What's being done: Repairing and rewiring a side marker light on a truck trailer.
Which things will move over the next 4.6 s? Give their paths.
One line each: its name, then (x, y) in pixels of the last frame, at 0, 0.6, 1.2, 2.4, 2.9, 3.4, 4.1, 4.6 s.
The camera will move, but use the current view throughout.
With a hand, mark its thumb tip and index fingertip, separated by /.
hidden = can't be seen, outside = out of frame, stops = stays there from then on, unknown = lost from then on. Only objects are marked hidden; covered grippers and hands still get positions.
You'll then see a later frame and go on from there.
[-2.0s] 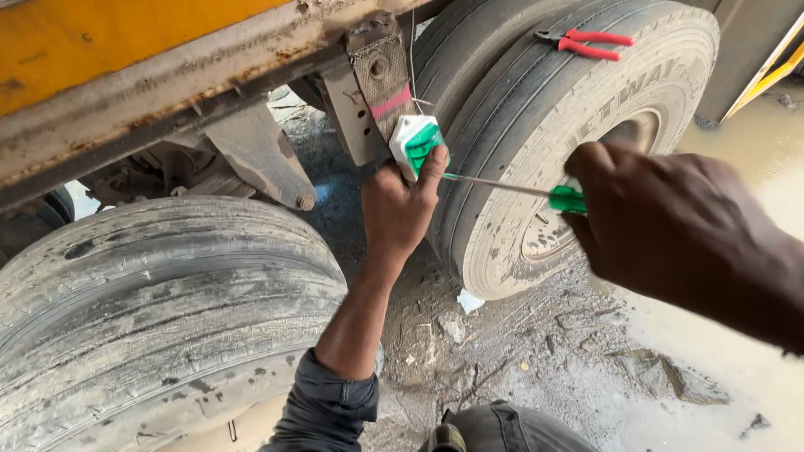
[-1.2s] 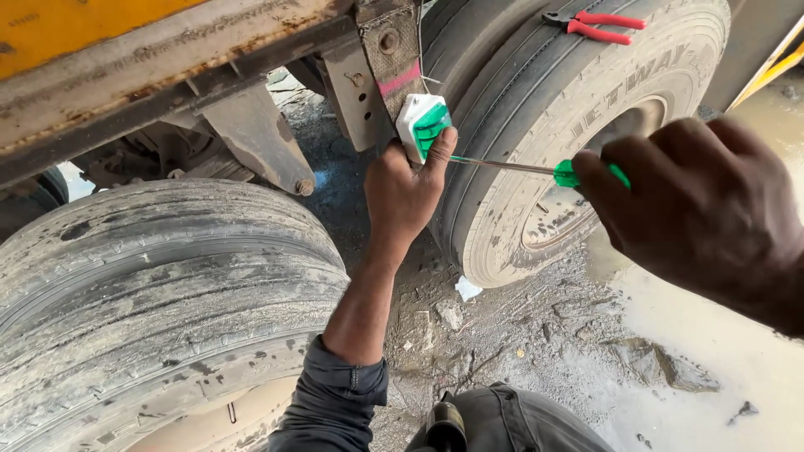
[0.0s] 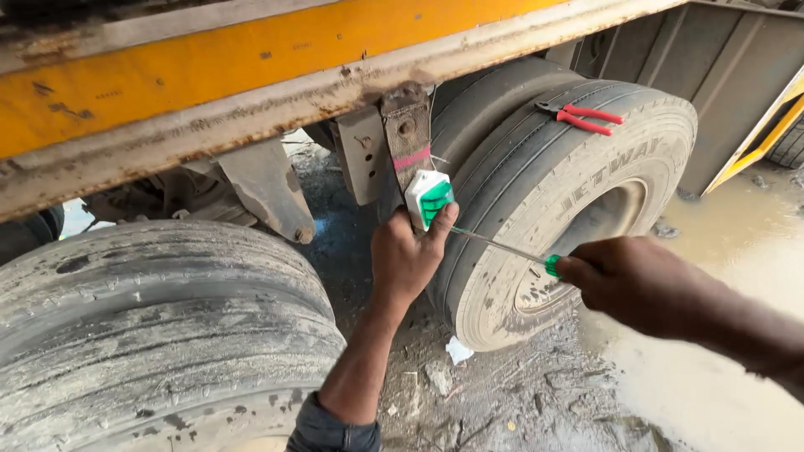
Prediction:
right hand: (564, 272)/(575, 289) (552, 279)/(563, 299) (554, 283)/(572, 299) (556, 277)/(587, 267) (566, 274)/(568, 254) (557, 294)/(569, 285) (556, 291)/(578, 273) (548, 277)/(565, 289)

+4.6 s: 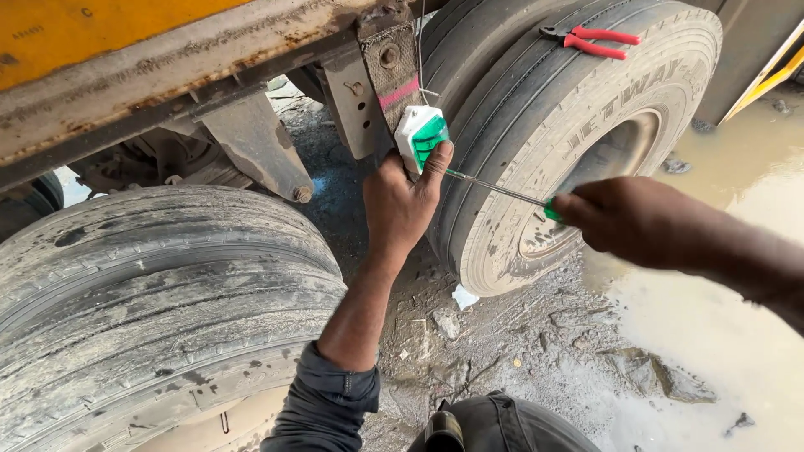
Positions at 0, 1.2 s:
right hand: (555, 214)/(572, 226) (549, 232)/(542, 200)

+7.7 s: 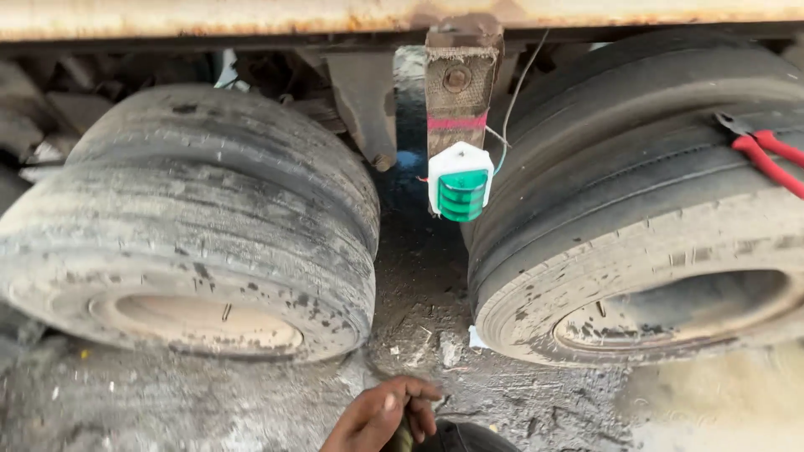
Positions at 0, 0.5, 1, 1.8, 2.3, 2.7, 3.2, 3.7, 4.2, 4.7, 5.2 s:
green and white marker light: (460, 183) (460, 183) (460, 183) (460, 183) (460, 183) (460, 183) (445, 194) (410, 163) (425, 191) (457, 171) (452, 168)
black electrical tape roll: hidden (571, 335) (528, 371) (536, 340) (547, 271) (533, 258) (512, 241) (481, 213) (503, 213) (549, 206) (562, 196)
metal rod with cylindrical end: (402, 437) outside outside outside outside (438, 405) stops
woven strap with pink stripe: (457, 100) (457, 100) (457, 100) (457, 100) (457, 100) (457, 100) (444, 105) (440, 100) (434, 104) stops
red wire: hidden hidden hidden hidden hidden hidden hidden (420, 208) (459, 200) (505, 200) (508, 186)
left hand: (393, 388)/(431, 397) (459, 403)/(490, 403) (392, 428)/(429, 429) (464, 380)/(463, 360) (520, 447)/(505, 405) (477, 301)/(411, 245) (465, 249)/(438, 211) (434, 216)/(374, 162) (439, 251)/(386, 196) (493, 219)/(517, 181) (497, 207)/(495, 194)
right hand: (603, 444)/(579, 438) (616, 343)/(583, 359) (536, 371)/(528, 378) (536, 331)/(533, 327) (523, 265)/(505, 255) (495, 204)/(479, 171) (499, 252)/(461, 222) (451, 211)/(431, 196) (468, 213)/(465, 202) (514, 214)/(514, 202) (522, 189)/(527, 185)

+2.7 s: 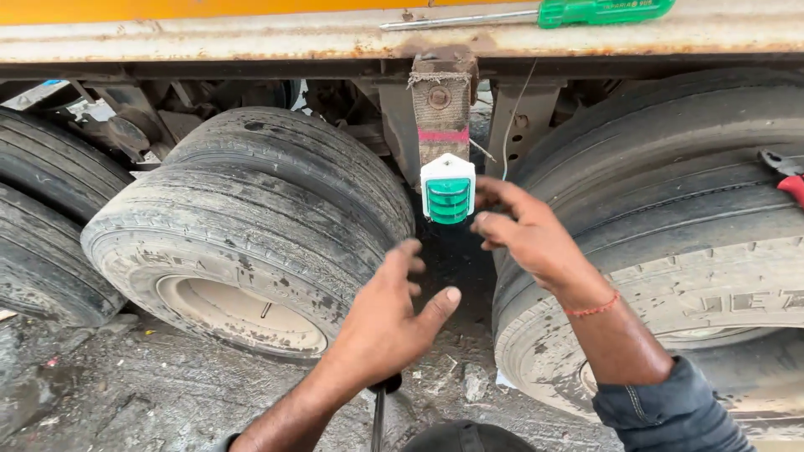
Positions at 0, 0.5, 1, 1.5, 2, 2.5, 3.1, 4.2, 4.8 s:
green and white marker light: (447, 191) (431, 196) (399, 166) (416, 193) (442, 177) (440, 175) hidden hidden hidden
black electrical tape roll: (516, 266) (493, 245) (467, 218) (492, 222) (533, 219) (540, 208) (526, 197) (527, 190) (520, 205)
red wire: hidden hidden (413, 209) (453, 207) (493, 210) (495, 197) (497, 181) hidden (493, 180)
grey wire with blue end: (507, 136) (507, 136) (507, 136) (507, 136) (507, 136) (500, 148) (503, 138) (503, 158) (504, 164)
left hand: (453, 295)/(406, 242) (443, 244)/(407, 201) (408, 208)/(361, 158) (420, 244)/(376, 191) (468, 220)/(488, 186) (477, 212)/(477, 201) (488, 186)/(480, 178) (488, 181)/(484, 153) (491, 180)/(483, 177)
right hand: (488, 215)/(478, 186) (479, 255)/(447, 224) (439, 214)/(425, 200) (459, 219)/(460, 211) (501, 223)/(502, 213) (505, 199)/(509, 195) (494, 192)/(493, 182) (500, 172)/(502, 170) (511, 175)/(511, 175)

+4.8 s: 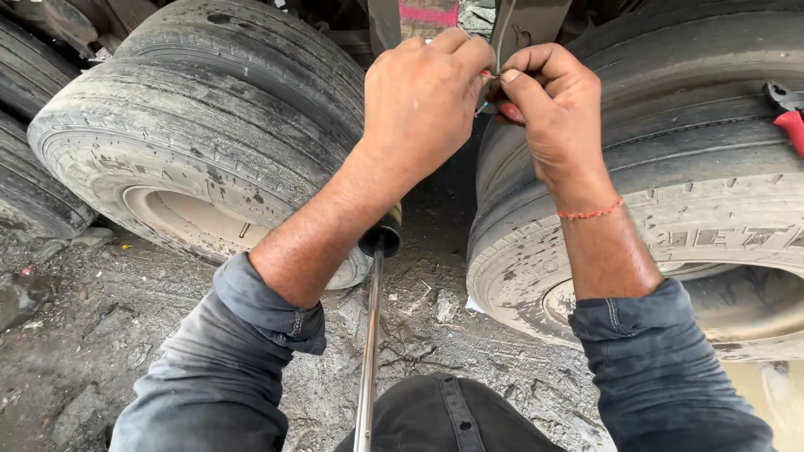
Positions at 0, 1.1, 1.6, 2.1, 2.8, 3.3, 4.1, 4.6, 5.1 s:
black electrical tape roll: (513, 109) hidden hidden hidden (520, 83) (541, 62) (525, 75) (516, 82) hidden
grey wire with blue end: (501, 44) (497, 66) stops
left hand: (484, 74)/(475, 69) (482, 60)/(480, 51) (485, 56)/(478, 47) (485, 54)/(480, 43) (482, 41)/(476, 33) (480, 44)/(476, 39) (480, 42)/(479, 36) (483, 43)/(485, 34) (484, 46)/(485, 31)
right hand: (507, 72)/(508, 72) (502, 38)/(501, 37) (496, 53)/(498, 40) (498, 36)/(497, 46) (500, 38)/(493, 49) (496, 59)/(496, 53) (502, 57)/(504, 36) (512, 33)/(507, 44) (537, 57)/(526, 37)

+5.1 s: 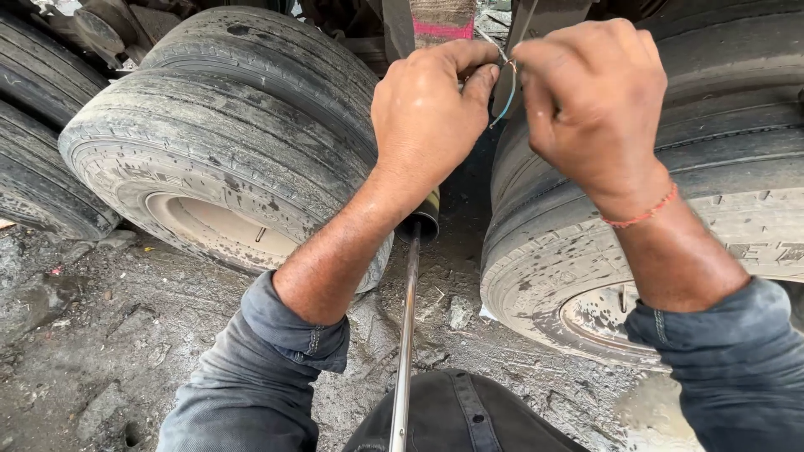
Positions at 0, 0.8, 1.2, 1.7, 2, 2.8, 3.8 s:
black electrical tape roll: hidden hidden hidden (528, 116) (535, 108) (554, 86) (538, 48)
grey wire with blue end: (513, 85) (513, 85) (513, 85) (513, 85) (513, 85) (513, 85) (517, 64)
left hand: (493, 66)/(494, 52) (492, 66)/(496, 55) (492, 66)/(492, 54) (489, 71)/(491, 51) (491, 69)/(494, 54) (493, 74)/(496, 55) (505, 77)/(493, 71)
right hand: (548, 77)/(535, 59) (520, 70)/(511, 68) (509, 71)/(512, 65) (516, 60)/(504, 82) (524, 83)/(529, 70) (515, 84)/(521, 76) (508, 6)/(516, 27)

